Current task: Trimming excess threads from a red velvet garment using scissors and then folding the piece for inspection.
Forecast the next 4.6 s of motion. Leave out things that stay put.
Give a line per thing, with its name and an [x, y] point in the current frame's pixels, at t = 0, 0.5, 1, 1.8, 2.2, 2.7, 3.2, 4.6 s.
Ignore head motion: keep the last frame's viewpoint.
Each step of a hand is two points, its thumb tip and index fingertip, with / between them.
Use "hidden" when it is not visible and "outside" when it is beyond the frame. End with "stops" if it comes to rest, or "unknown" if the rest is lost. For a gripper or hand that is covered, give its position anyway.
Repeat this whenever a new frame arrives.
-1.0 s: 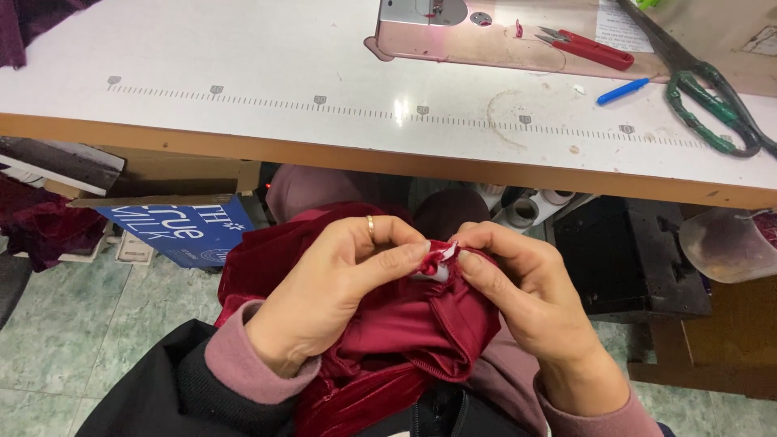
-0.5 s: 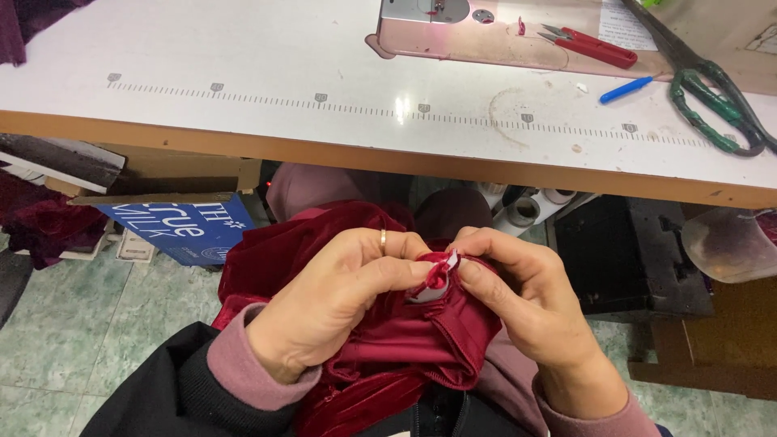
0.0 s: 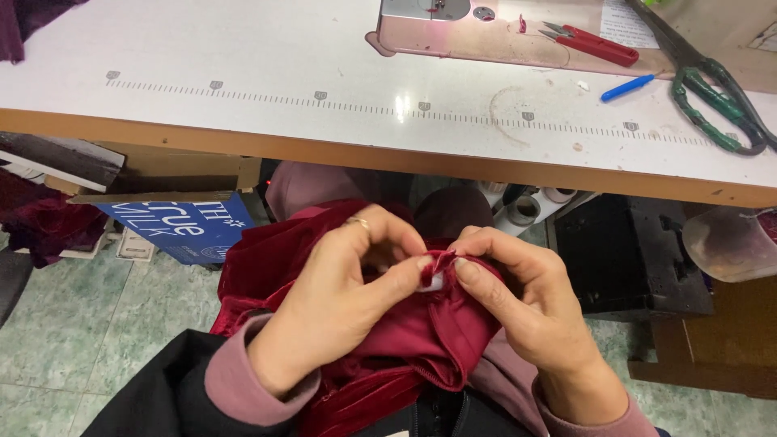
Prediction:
red velvet garment: [386, 318] [404, 327] [390, 320] [411, 331] [402, 314] [398, 312] [389, 319] [382, 309]
left hand: [432, 273]/[425, 266] [425, 259]/[417, 247] [415, 256]/[420, 273] [447, 288]/[434, 229] [405, 275]/[431, 239] [420, 253]/[425, 267] [418, 270]/[430, 292] [440, 297]/[436, 257]
right hand: [458, 266]/[450, 275] [462, 268]/[455, 270] [462, 269]/[453, 275] [470, 258]/[456, 259] [478, 260]/[462, 258] [472, 281]/[467, 271] [465, 280]/[468, 273] [453, 284]/[464, 287]

